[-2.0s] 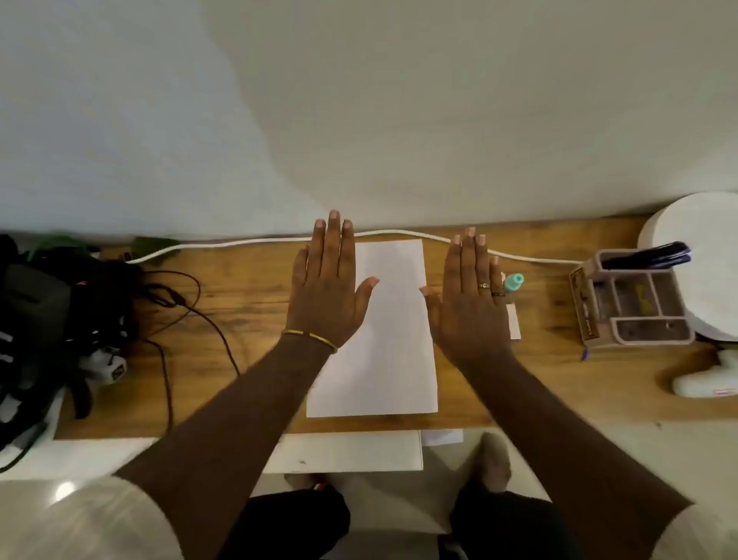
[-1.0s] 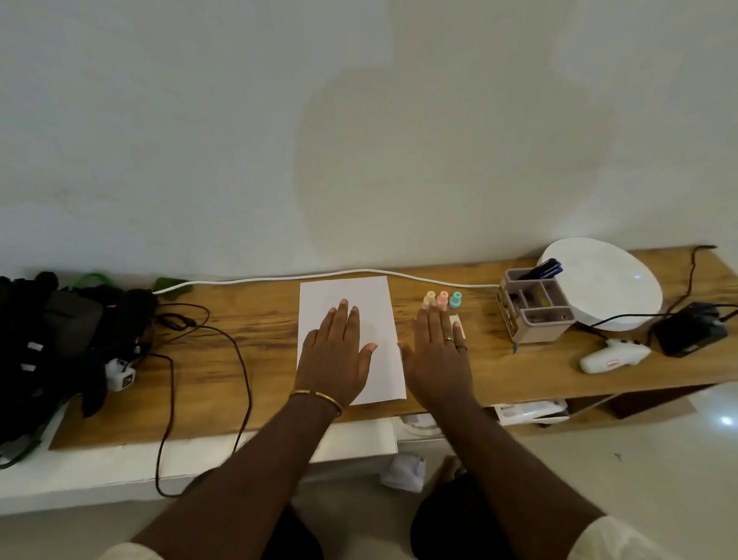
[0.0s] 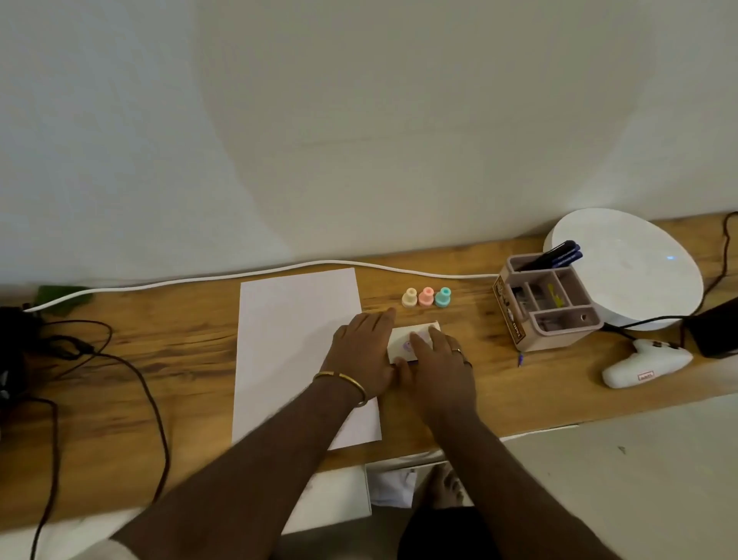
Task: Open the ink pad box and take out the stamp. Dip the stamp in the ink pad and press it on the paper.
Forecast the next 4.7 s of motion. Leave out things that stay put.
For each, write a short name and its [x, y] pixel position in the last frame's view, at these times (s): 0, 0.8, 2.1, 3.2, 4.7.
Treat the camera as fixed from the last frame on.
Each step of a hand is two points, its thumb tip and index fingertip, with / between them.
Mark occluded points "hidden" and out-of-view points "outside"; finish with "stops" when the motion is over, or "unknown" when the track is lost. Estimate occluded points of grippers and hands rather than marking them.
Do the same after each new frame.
cream ink pad lid: [413, 342] [404, 337] [429, 386] stops
teal stamp: [443, 297] [443, 297] [443, 297] [441, 295] [426, 310]
left hand: [404, 360]/[393, 308] [391, 362]/[383, 304] [398, 367]/[391, 317] [390, 337]/[387, 304] [400, 329]/[394, 307]
right hand: [398, 355]/[413, 333] [378, 339]/[434, 310] [438, 376]/[449, 374] [440, 307]/[437, 279] [424, 308]/[419, 309]

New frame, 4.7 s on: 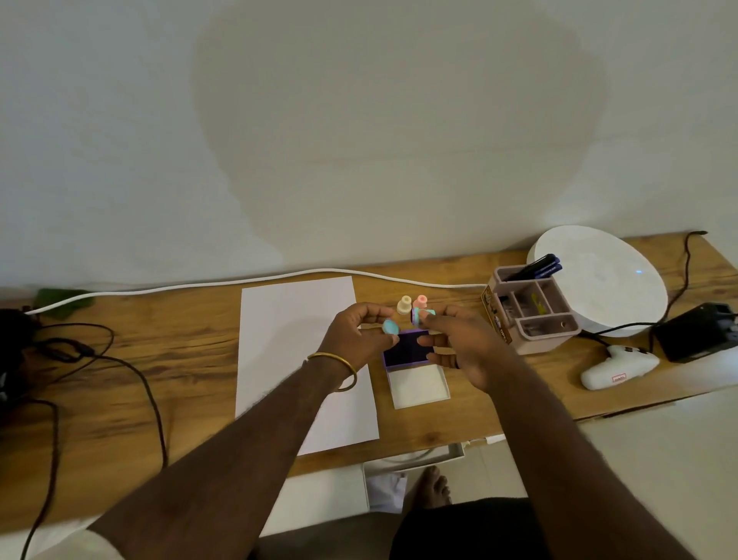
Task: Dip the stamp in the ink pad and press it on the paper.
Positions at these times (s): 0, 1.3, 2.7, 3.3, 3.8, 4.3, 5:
teal stamp: [422, 314] [417, 317] [406, 328] [398, 336] [392, 336] [393, 340] [390, 344]
teal stamp cap: [390, 328] [382, 315] stops
left hand: [397, 332]/[392, 312] [395, 354]/[384, 318] [391, 362]/[385, 323] stops
right hand: [420, 312]/[415, 313] [423, 314]/[415, 320] [415, 322]/[406, 321] [396, 339]/[398, 327] [387, 337]/[389, 326] [390, 343]/[390, 332] [393, 351]/[384, 332]

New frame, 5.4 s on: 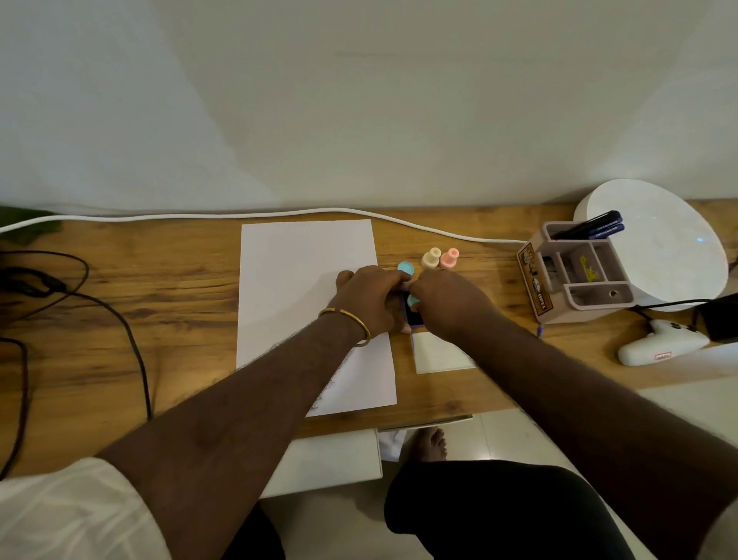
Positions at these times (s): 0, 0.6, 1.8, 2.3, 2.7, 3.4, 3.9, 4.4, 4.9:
teal stamp: [413, 301] [439, 284] [252, 233] [255, 233] [256, 232] [259, 232] [258, 233] [259, 204] [274, 208]
left hand: [411, 326]/[406, 278] [412, 324]/[405, 276] [258, 294]/[246, 244] stops
right hand: [414, 311]/[407, 291] [434, 288]/[436, 277] [246, 233]/[255, 230] [247, 233]/[258, 229] [249, 233]/[258, 229] [251, 234]/[256, 223] [252, 234]/[257, 223] [250, 208]/[260, 202] [266, 210]/[273, 207]

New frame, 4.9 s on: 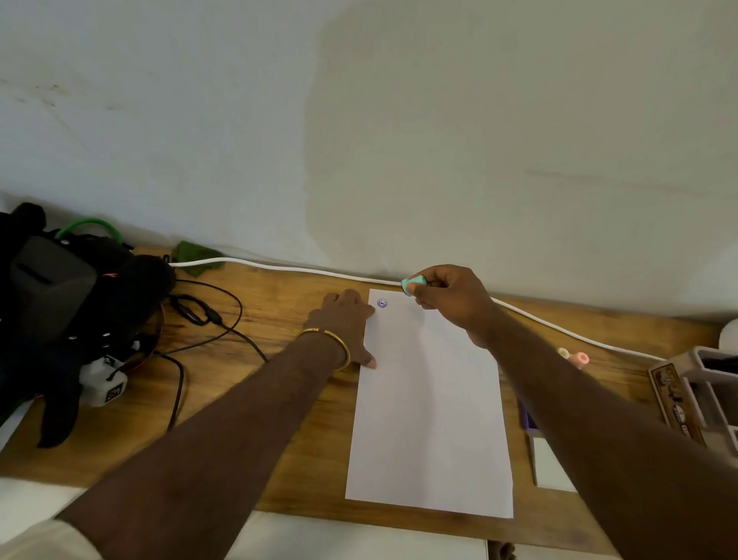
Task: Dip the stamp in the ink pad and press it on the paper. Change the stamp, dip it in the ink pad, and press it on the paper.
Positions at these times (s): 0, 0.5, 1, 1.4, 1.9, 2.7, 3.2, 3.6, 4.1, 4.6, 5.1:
teal stamp: [414, 284] [478, 306] [616, 365] [633, 370] [596, 374] [590, 368] [594, 372] [567, 361] [543, 360] stops
teal stamp cap: [528, 361] [528, 361] [528, 361] [529, 366] [546, 368] [560, 359] [563, 362] [543, 355] hidden hidden hidden
cream stamp: [563, 353] [563, 353] [563, 353] [563, 353] [563, 353] [563, 353] [563, 353] [563, 353] [558, 356] [552, 360] [598, 353]
left hand: [377, 362]/[370, 304] [388, 347]/[382, 297] [512, 377]/[508, 347] [526, 369]/[534, 355] [559, 380]/[553, 355] [565, 369]/[568, 347] [569, 370]/[570, 350] [530, 373]/[531, 332] [517, 376]/[510, 343] [527, 380]/[522, 346] [595, 368]/[597, 337]
right hand: [408, 285]/[411, 282] [479, 310]/[469, 300] [619, 371]/[588, 351] [632, 376]/[602, 357] [581, 377]/[578, 360] [574, 371]/[570, 355] [578, 373]/[573, 355] [554, 359]/[560, 343] [535, 364]/[535, 334] [561, 364]/[544, 339] [603, 363]/[593, 344]

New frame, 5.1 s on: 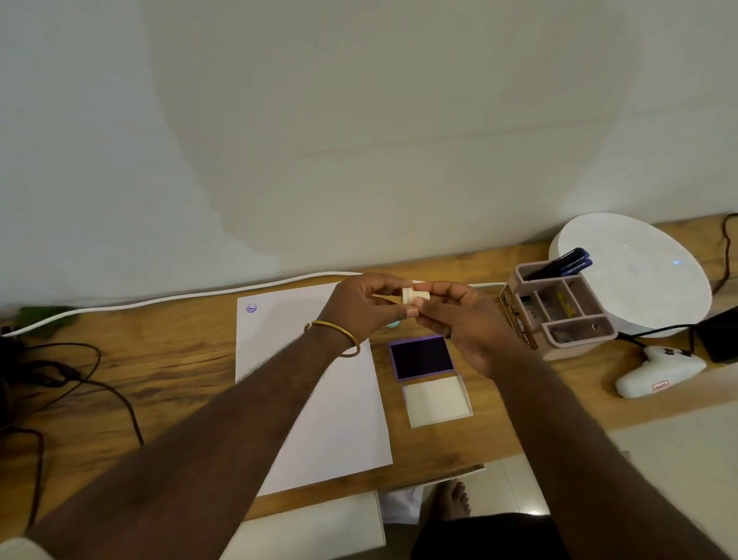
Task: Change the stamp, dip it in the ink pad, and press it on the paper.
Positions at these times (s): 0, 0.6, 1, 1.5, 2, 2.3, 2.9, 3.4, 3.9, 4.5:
cream stamp: [417, 297] [433, 309] [445, 316] [441, 316] [425, 339] [417, 350] [412, 352] [406, 358] [404, 362] [403, 363]
cream stamp cap: [406, 297] [399, 309] [389, 321] [388, 329] [380, 334] stops
left hand: [415, 311]/[412, 284] [407, 322]/[406, 298] [398, 332]/[400, 308] [399, 341]/[397, 316] [387, 344]/[383, 322] [382, 332]/[377, 304] [406, 360]/[386, 317] [403, 368]/[389, 313] [400, 369]/[393, 335] [398, 373]/[392, 337]
right hand: [420, 304]/[415, 290] [440, 320]/[430, 301] [452, 319]/[440, 303] [451, 322]/[436, 301] [426, 342]/[421, 325] [415, 353]/[411, 338] [413, 358]/[407, 340] [412, 377]/[406, 350] stops

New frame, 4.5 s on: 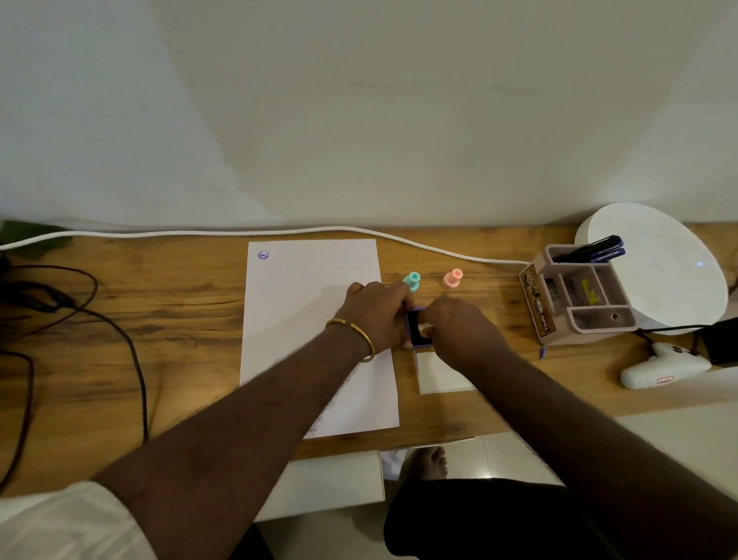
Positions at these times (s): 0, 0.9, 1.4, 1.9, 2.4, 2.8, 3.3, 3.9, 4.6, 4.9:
cream stamp: [424, 330] [303, 246] [279, 247] [280, 250] [279, 252] [279, 251] [281, 253] [281, 252] [294, 221] [307, 215]
left hand: [413, 339]/[411, 303] [264, 277]/[250, 242] [267, 283]/[254, 241] stops
right hand: [425, 342]/[416, 319] [293, 250]/[302, 241] [277, 246]/[273, 233] [281, 246]/[276, 234] [279, 248]/[274, 237] [281, 254]/[276, 245] [282, 255]/[275, 243] [281, 254]/[275, 246] [290, 227]/[290, 219] [302, 219]/[305, 210]

